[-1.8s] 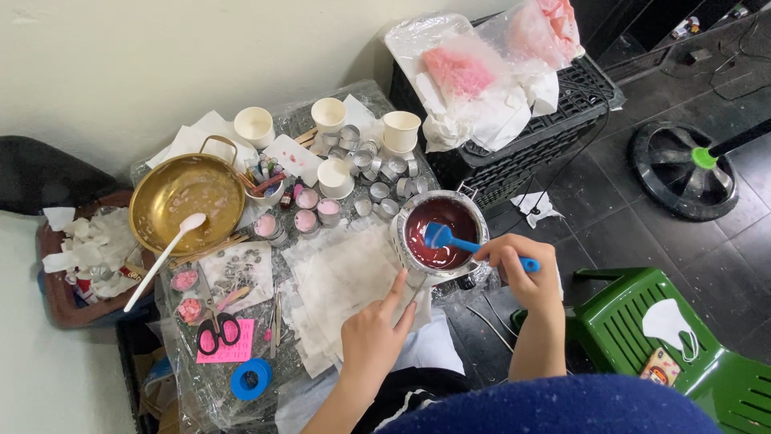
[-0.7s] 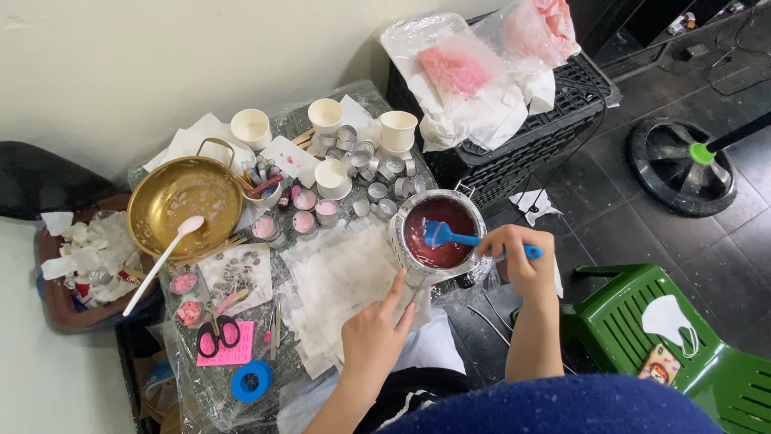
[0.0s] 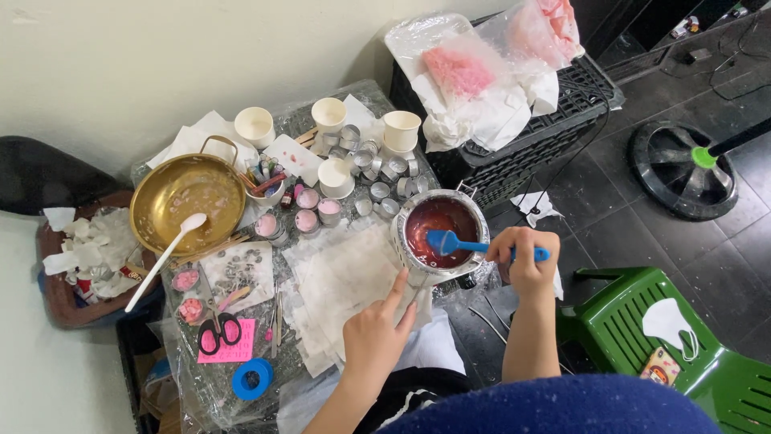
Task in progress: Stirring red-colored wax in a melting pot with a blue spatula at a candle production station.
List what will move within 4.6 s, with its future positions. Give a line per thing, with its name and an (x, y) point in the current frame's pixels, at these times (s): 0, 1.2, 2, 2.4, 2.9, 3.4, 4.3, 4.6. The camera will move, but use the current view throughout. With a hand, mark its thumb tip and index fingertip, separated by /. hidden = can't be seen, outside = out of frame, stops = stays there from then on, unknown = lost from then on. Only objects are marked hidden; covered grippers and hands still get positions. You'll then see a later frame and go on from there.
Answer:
blue silicone spatula: (479, 247) (495, 251) (477, 252) (486, 240) (494, 257) (495, 247) (491, 260) (488, 258)
left hand: (414, 306)/(404, 269) (415, 307)/(405, 267) (415, 308)/(405, 268) (415, 309)/(405, 269) (408, 303)/(397, 265) (404, 297)/(397, 264) (387, 283)/(381, 252) (387, 286)/(377, 256)
right hand: (522, 227)/(505, 257) (562, 261)/(527, 264) (545, 244)/(517, 257) (543, 245)/(521, 250) (552, 240)/(527, 255) (539, 238)/(519, 250) (549, 248)/(522, 257) (542, 243)/(517, 257)

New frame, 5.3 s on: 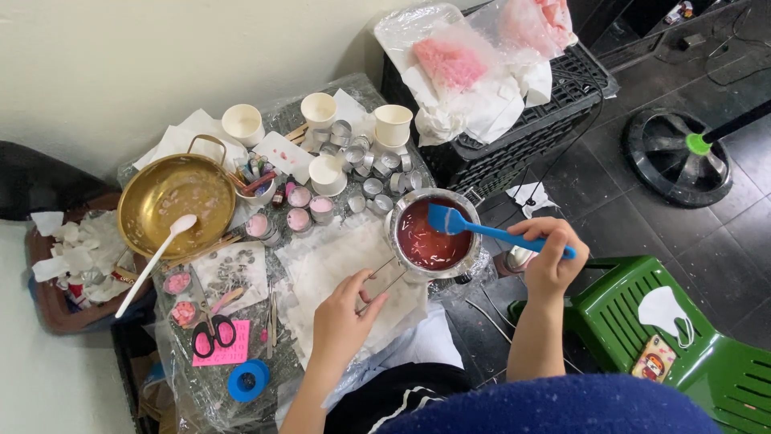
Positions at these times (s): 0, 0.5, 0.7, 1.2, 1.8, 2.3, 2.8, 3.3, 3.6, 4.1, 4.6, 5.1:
blue silicone spatula: (492, 233) (503, 247) (496, 247) (477, 261) (480, 244) (487, 265) (464, 243) (486, 243) (486, 263) (476, 241) (480, 262) (489, 240)
left hand: (386, 297)/(372, 271) (393, 304)/(379, 289) (394, 304)/(379, 291) (395, 304)/(379, 292) (395, 304)/(380, 294) (395, 305)/(380, 294) (397, 305)/(381, 292) stops
right hand: (561, 232)/(530, 237) (584, 286)/(545, 261) (557, 275)/(529, 259) (524, 268)/(506, 264) (544, 257)/(517, 253) (531, 265)/(513, 267) (502, 242)/(494, 250) (525, 250)/(514, 258) (530, 264)/(510, 268) (527, 249)/(513, 253) (525, 269)/(507, 267) (558, 252)/(532, 252)

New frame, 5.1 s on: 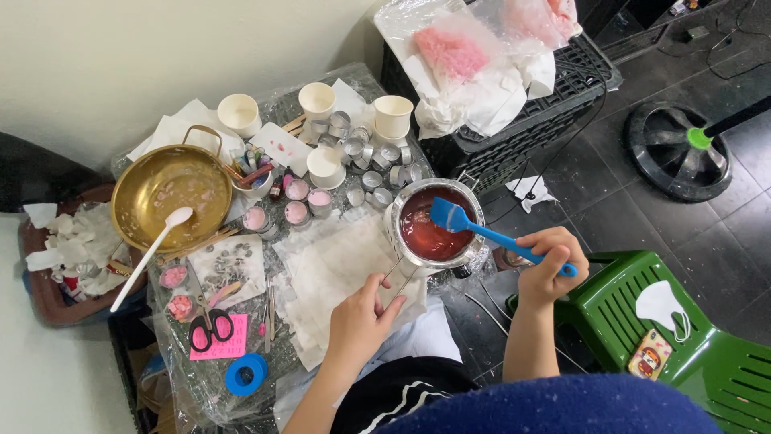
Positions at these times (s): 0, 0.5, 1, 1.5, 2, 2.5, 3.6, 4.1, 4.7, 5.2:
blue silicone spatula: (494, 236) (498, 238) (499, 225) (500, 230) (483, 235) (482, 232) (491, 228) (475, 230) stops
left hand: (404, 300)/(387, 286) (398, 294)/(384, 266) (383, 278)/(372, 250) (378, 270)/(366, 242) (384, 279)/(374, 252) (387, 283)/(378, 255) (391, 284)/(382, 255) (389, 288)/(374, 254) (357, 300)/(326, 258) (329, 290)/(310, 263)
right hand: (564, 249)/(537, 249) (553, 234)/(543, 235) (562, 242)/(549, 234) (558, 252)/(559, 237) (514, 248)/(513, 239) (517, 240)/(518, 236) (528, 225)/(524, 224) (510, 229)/(508, 229) (514, 227)/(511, 225) (519, 226)/(515, 223)

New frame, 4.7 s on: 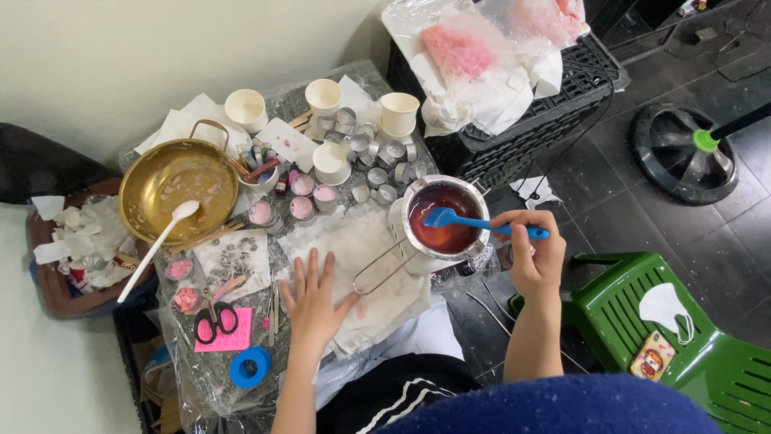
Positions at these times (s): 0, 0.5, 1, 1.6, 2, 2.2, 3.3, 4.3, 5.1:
left hand: (358, 296)/(328, 253) (330, 285)/(311, 258) (294, 287)/(294, 263) (293, 273)/(293, 271) (296, 268)/(293, 265) (304, 261)/(301, 258) (309, 244)/(305, 236) (378, 208)/(367, 203) (401, 294)/(385, 248)
right hand: (517, 225)/(515, 223) (523, 224)/(519, 221) (531, 219)/(528, 217) (533, 221)/(529, 219) (531, 221)/(528, 220) (531, 220)/(527, 220) (528, 221)/(527, 221) (524, 225)/(523, 224) (541, 227)/(536, 226)

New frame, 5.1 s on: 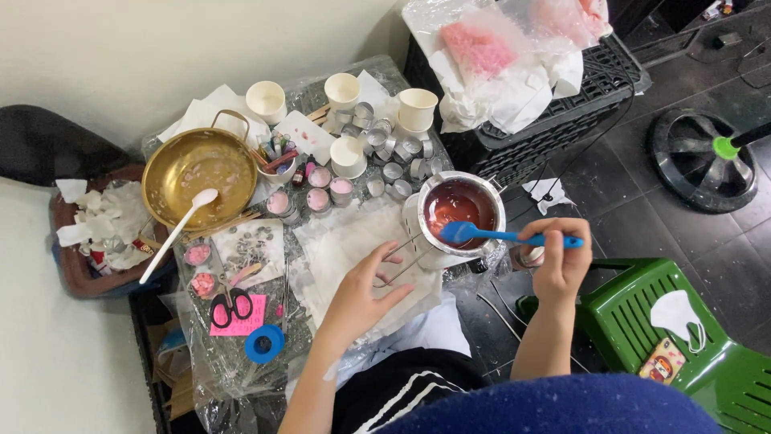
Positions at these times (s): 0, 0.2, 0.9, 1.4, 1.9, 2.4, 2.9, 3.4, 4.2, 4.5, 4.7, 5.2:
left hand: (411, 291)/(397, 245) (413, 287)/(408, 247) (368, 265)/(333, 232) (369, 268)/(334, 243) (357, 214)/(359, 207) (354, 213)/(354, 211) (367, 229)/(364, 227) (378, 245)/(374, 245) (441, 207)/(438, 203) (400, 236)/(400, 229) (358, 246)/(351, 244) (369, 287)/(351, 255)
right hand: (555, 230)/(550, 229) (552, 223)/(549, 221) (547, 224)/(544, 225) (546, 223)/(542, 223) (543, 227)/(540, 227) (541, 226)/(539, 226) (543, 226)/(540, 226) (541, 227)/(539, 227) (551, 230)/(548, 229) (534, 232)/(534, 229) (558, 230)/(554, 229) (536, 229)/(534, 228)

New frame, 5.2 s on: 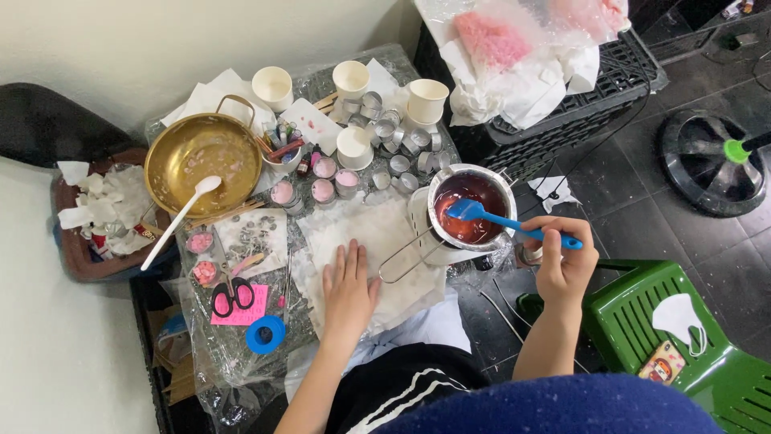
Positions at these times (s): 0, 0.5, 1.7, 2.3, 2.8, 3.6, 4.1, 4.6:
blue silicone spatula: (507, 223) (508, 222) (510, 237) (512, 228) (528, 216) (520, 239) (526, 226) (519, 235)
left hand: (376, 280)/(359, 248) (356, 266)/(353, 254) (440, 238)/(427, 212) (429, 268)/(424, 236) stops
right hand: (552, 228)/(550, 228) (555, 225)/(551, 226) (561, 250)/(560, 242) (568, 227)/(572, 224) (584, 217)/(582, 202) (596, 237)/(575, 236) (604, 236)/(584, 232) (589, 232)/(584, 227)

